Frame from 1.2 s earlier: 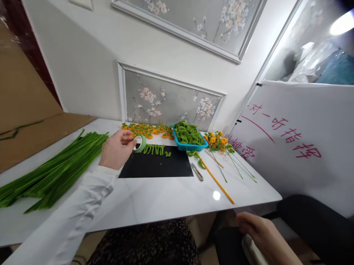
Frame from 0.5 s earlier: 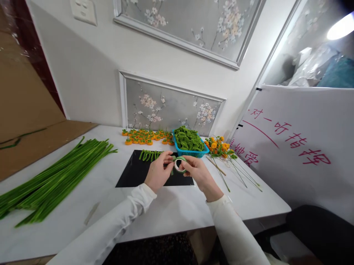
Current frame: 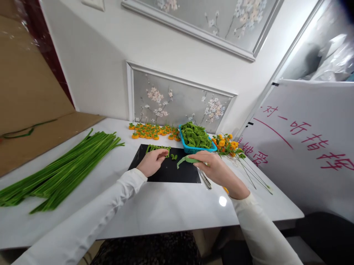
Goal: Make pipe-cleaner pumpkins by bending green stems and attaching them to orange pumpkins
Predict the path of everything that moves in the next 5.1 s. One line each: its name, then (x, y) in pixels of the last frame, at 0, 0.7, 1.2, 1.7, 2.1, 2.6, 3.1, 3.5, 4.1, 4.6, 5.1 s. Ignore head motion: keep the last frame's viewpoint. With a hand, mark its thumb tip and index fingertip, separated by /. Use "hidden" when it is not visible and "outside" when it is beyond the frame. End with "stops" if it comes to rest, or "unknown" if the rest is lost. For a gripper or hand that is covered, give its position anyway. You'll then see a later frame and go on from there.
green floral tape roll: (193, 158) (191, 174) (189, 171) (192, 171) (191, 171) (190, 171) (192, 170) stops
left hand: (165, 157)/(169, 153) (168, 158)/(165, 161) (207, 253)/(211, 261) outside outside outside (164, 174)/(167, 175) (138, 155)/(139, 152) (209, 188)/(221, 198) (198, 193)/(228, 203) outside
right hand: (195, 163)/(187, 158) (191, 180)/(187, 175) (192, 174)/(186, 171) (192, 163)/(187, 166) (190, 163)/(186, 165) (192, 173)/(190, 174) (198, 172)/(195, 175) (204, 179)/(204, 184) (252, 243)/(240, 219) (291, 257)/(288, 241) (238, 232)/(232, 209)

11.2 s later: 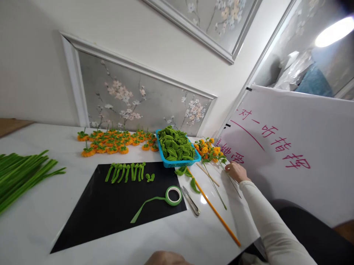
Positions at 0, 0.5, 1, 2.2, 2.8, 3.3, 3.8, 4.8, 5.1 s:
small bent green pipe-cleaner piece: (152, 177) (152, 177) (152, 177) (152, 177) (152, 177) (149, 183) (148, 182) (143, 179) (144, 178)
right hand: (228, 170)/(225, 170) (239, 166)/(238, 168) (227, 157)/(226, 153) (162, 178)/(155, 175) (154, 175)/(149, 175) (155, 182)/(151, 184) (153, 186)/(151, 186) (151, 182)/(144, 179) (152, 181)/(147, 184)

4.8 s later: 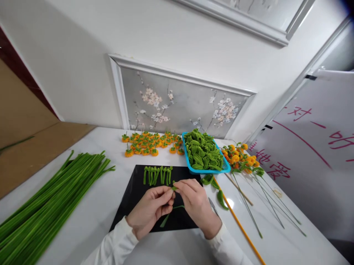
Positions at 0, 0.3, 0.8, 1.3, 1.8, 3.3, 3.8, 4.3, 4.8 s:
small bent green pipe-cleaner piece: (174, 189) (175, 188) (174, 187) (174, 189) (186, 184) hidden hidden hidden hidden
left hand: (174, 192)/(174, 198) (176, 193)/(174, 200) (174, 192)/(172, 198) (176, 193)/(173, 201) (164, 184)/(165, 179) (171, 192)/(170, 191) (174, 191)/(170, 198) (173, 189)/(170, 196) (175, 192)/(171, 199)
right hand: (181, 189)/(174, 185) (182, 188)/(177, 190) (182, 188)/(175, 183) (180, 187)/(175, 187) (190, 182)/(187, 183) (173, 190)/(165, 187) (176, 188)/(171, 187) (178, 185)/(173, 182) (178, 187)/(173, 186)

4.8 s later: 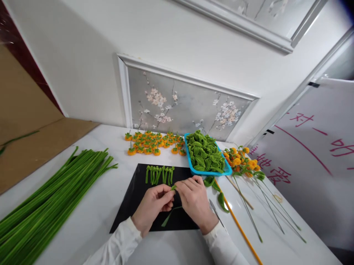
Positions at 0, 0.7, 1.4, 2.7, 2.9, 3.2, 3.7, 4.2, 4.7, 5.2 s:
small bent green pipe-cleaner piece: (174, 188) (175, 188) (181, 185) (183, 182) stops
green pipe-cleaner stem with coiled tip: (147, 174) (147, 174) (147, 174) (147, 174) (147, 172) (142, 171) (154, 169) (184, 187) (182, 185) (180, 190)
left hand: (178, 191)/(173, 198) (177, 190)/(173, 198) (173, 187)/(170, 184) (157, 179)/(158, 177) (146, 176)/(147, 173) (140, 178)/(144, 173) (151, 174)/(151, 172) (178, 193)/(178, 192) (181, 194)/(175, 204) (181, 196)/(180, 204)
right hand: (180, 187)/(175, 186) (185, 184)/(180, 179) (186, 182)/(181, 183) (192, 182)/(191, 183) (193, 182)/(188, 179) (191, 183)/(185, 180) (186, 182)/(180, 177) (184, 182)/(181, 173) (179, 191)/(176, 183) (178, 194)/(178, 195)

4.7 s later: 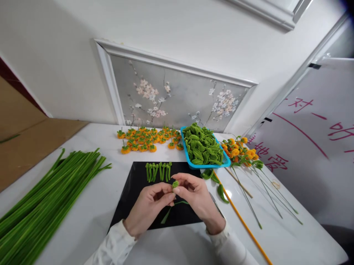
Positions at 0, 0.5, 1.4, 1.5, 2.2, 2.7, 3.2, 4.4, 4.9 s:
green pipe-cleaner stem with coiled tip: (175, 185) (172, 191) (141, 170) stops
green pipe-cleaner stem with coiled tip: (155, 172) (155, 172) (155, 172) (155, 172) (153, 174) (154, 185) (162, 181) (168, 183) (167, 188)
left hand: (177, 193)/(172, 203) (177, 194)/(177, 202) (142, 175)/(144, 173) (147, 175)/(148, 173) (149, 174)/(151, 171) (156, 177)/(159, 176) (159, 185)/(160, 186) (168, 188)/(170, 187) (166, 186)/(170, 197)
right hand: (174, 190)/(171, 181) (174, 193)/(175, 193) (170, 188)/(166, 188) (168, 186)/(165, 185) (169, 182)/(169, 184) (160, 194)/(160, 196) (172, 186)/(168, 175) (173, 184)/(167, 180) (175, 184)/(167, 182)

